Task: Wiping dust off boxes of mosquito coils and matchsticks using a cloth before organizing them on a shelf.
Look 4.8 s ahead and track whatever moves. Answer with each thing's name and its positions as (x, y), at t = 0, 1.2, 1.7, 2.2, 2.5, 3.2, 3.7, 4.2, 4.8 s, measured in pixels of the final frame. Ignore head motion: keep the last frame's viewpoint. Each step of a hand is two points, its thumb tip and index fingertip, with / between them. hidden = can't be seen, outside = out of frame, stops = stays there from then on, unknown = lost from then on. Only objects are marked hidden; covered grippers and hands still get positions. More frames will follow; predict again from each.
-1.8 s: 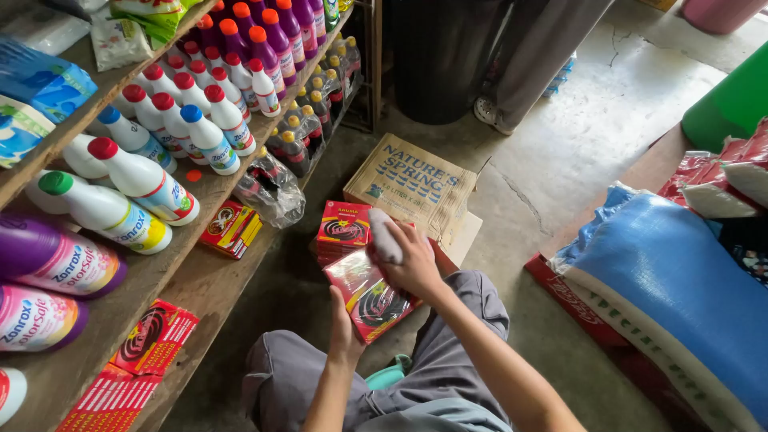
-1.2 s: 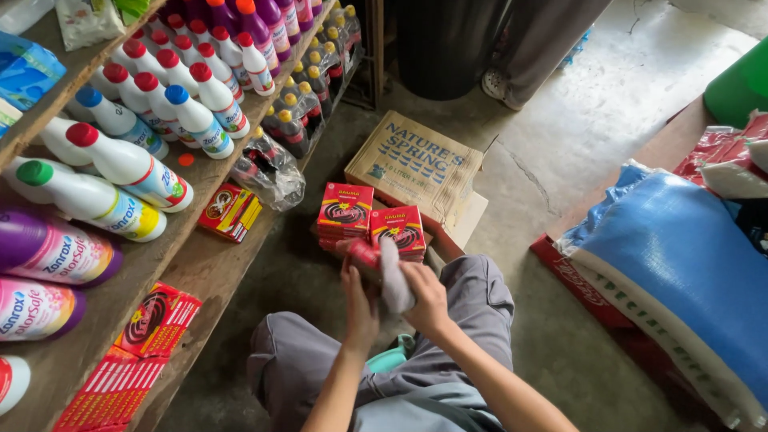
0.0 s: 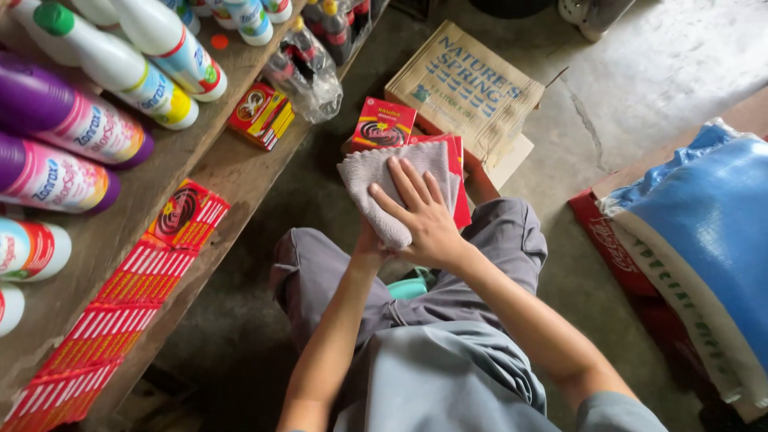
grey cleaning cloth: (384, 190) (445, 130) (476, 175) (463, 194) (457, 205) (430, 170) (450, 204) (411, 204) (428, 236)
red mosquito coil box: (426, 180) (422, 195) (394, 194) (398, 183) (400, 177) (428, 187) (399, 190) (377, 180) (239, 202)
left hand: (363, 209)/(383, 186) (375, 184)/(404, 167) (335, 177)/(367, 164) (376, 174)/(387, 171) (359, 166)/(376, 163) (390, 187)/(411, 189) (372, 189)/(375, 179) (378, 231)/(376, 220) (241, 215)/(248, 212)
right hand: (374, 249)/(370, 188) (442, 144)/(451, 121) (489, 178)/(488, 174) (457, 179)/(455, 174) (452, 186)/(438, 190) (402, 201)/(412, 157) (428, 198)/(435, 190) (393, 198)/(404, 197) (421, 236)/(428, 231)

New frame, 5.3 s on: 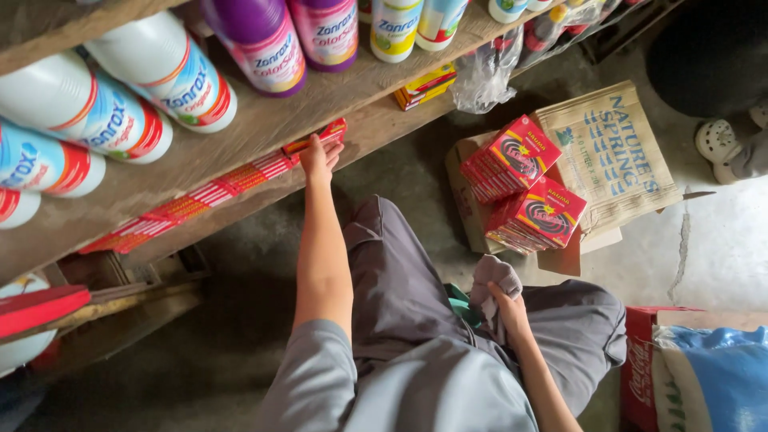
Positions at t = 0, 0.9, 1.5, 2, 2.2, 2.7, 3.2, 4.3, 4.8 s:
grey cleaning cloth: (493, 288) (479, 286) (526, 311) (523, 323) (528, 330) (508, 329) (507, 304) hidden hidden
red mosquito coil box: (316, 138) (301, 122) stops
red mosquito coil box: (524, 150) (524, 150) (524, 150) (524, 150) (524, 150) (524, 150) (524, 150) (539, 165) (532, 167)
left hand: (310, 132)/(329, 138) (465, 250)/(479, 245) (512, 333)/(543, 317) (518, 340)/(540, 333) (522, 354)/(535, 341) (482, 253)/(484, 242) (489, 172)/(458, 182) (520, 181)/(509, 143) (531, 195)/(502, 151)
right hand: (486, 282)/(492, 282) (505, 280)/(483, 280) (547, 314)/(530, 304) (545, 317)/(525, 308) (545, 324)/(526, 316) (525, 325)/(506, 316) (517, 310)/(502, 294) unknown

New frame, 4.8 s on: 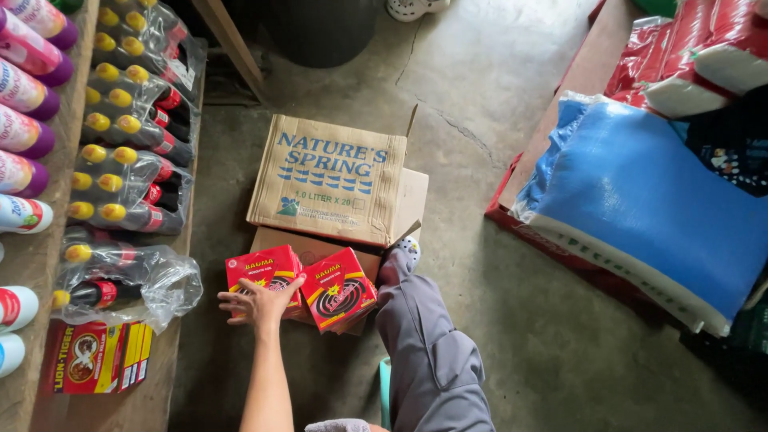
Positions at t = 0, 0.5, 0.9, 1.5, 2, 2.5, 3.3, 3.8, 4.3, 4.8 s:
grey cleaning cloth: hidden (342, 426) (383, 361) outside (349, 376) (356, 364) outside (315, 417) (304, 389) (379, 407)
red mosquito coil box: (264, 278) (252, 287) (317, 364) (303, 382) (326, 399) (394, 365) (359, 380) (296, 412) outside (316, 382)
left hand: (301, 280)/(243, 281) (289, 304)/(236, 292) (289, 414)/(307, 384) outside/(287, 380) (276, 430)/(311, 387) (345, 383)/(360, 358) outside/(316, 393) outside/(259, 426) outside (295, 427)/(252, 409)

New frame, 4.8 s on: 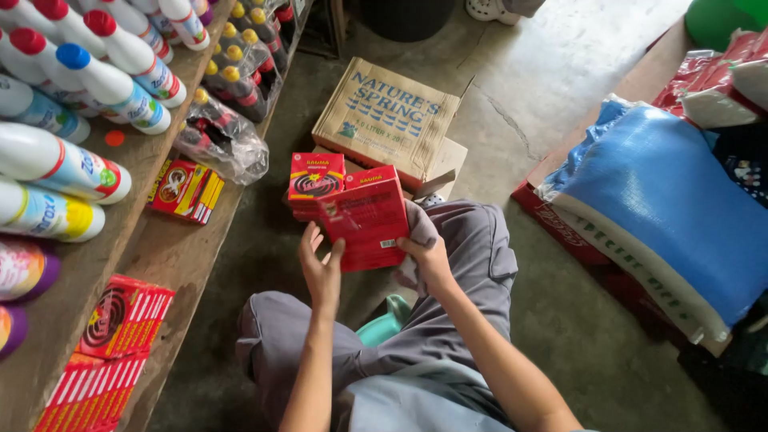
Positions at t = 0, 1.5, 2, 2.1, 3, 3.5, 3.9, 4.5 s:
grey cleaning cloth: (418, 234) (385, 234) (414, 204) (421, 208) (405, 229) (374, 301) (369, 210) (392, 256)
red mosquito coil box: (365, 223) (432, 250) (389, 215) (386, 204) (388, 289) (373, 276) (360, 275) (324, 269)
left hand: (345, 240)/(313, 224) (361, 262)/(391, 258) (349, 226)/(375, 218) (342, 221)/(367, 211) (375, 315)/(375, 285) (319, 299)/(365, 278) (353, 294)/(352, 273) (285, 292)/(321, 263)
right hand: (392, 240)/(399, 227) (373, 279)/(363, 229) (421, 241)/(429, 195) (436, 246)/(440, 196) (385, 258)/(393, 215) (363, 360)/(351, 303) (356, 231)/(363, 191) (375, 248)/(377, 240)

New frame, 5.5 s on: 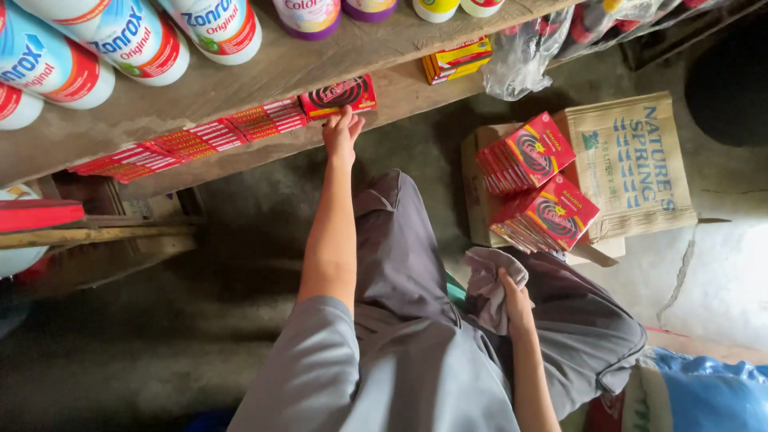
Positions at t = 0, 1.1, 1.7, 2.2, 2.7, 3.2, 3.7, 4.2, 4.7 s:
grey cleaning cloth: (493, 286) (480, 287) (480, 284) (504, 250) (540, 273) (514, 279) (530, 283) (557, 249) (558, 259)
red mosquito coil box: (337, 96) (332, 95) (332, 91) (324, 27) stops
left hand: (344, 102)/(344, 108) (332, 74)/(345, 77) (334, 79)/(345, 77) (414, 99)/(416, 87) (520, 312)/(575, 278) (503, 237)/(528, 237) (511, 278)/(544, 277) (517, 245)/(536, 226) (559, 309)/(582, 283)
right hand: (499, 267)/(498, 271) (490, 274)/(484, 275) (483, 272)/(470, 257) (533, 264)/(519, 244) (570, 287)/(539, 276) (519, 290)/(515, 287) (542, 298)/(538, 295) (568, 277)/(585, 255) (577, 293)/(553, 272)

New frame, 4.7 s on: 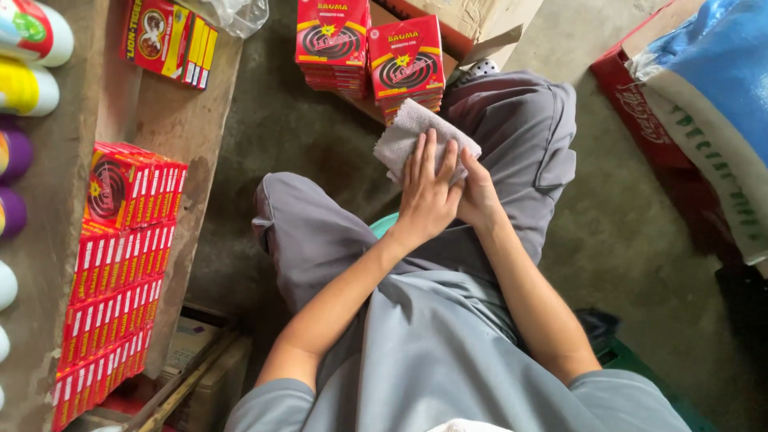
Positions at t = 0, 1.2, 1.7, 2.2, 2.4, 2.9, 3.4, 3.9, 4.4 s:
grey cleaning cloth: (422, 142) (539, 71) (545, 69) (536, 78) (490, 83) (483, 69) (394, 147) (390, 95) (392, 57)
red mosquito coil box: (406, 56) (425, 33) (418, 65) (423, 87) (424, 114) (406, 108) (376, 96) (336, 108) (341, 111)
left hand: (463, 181)/(454, 142) (407, 54)/(379, 60) (402, 94)/(389, 105) (405, 114)/(401, 110) (409, 151)/(403, 132) (343, 107)/(387, 102) (320, 111)/(345, 91) (281, 110)/(315, 89) (339, 128)/(329, 98)
right hand: (468, 147)/(438, 149) (563, 88)/(545, 73) (566, 81)/(544, 70) (557, 79)/(543, 74) (459, 103)/(459, 94) (450, 88)/(449, 81) (392, 189)/(360, 147) (380, 130)/(370, 68) (363, 98)/(367, 28)

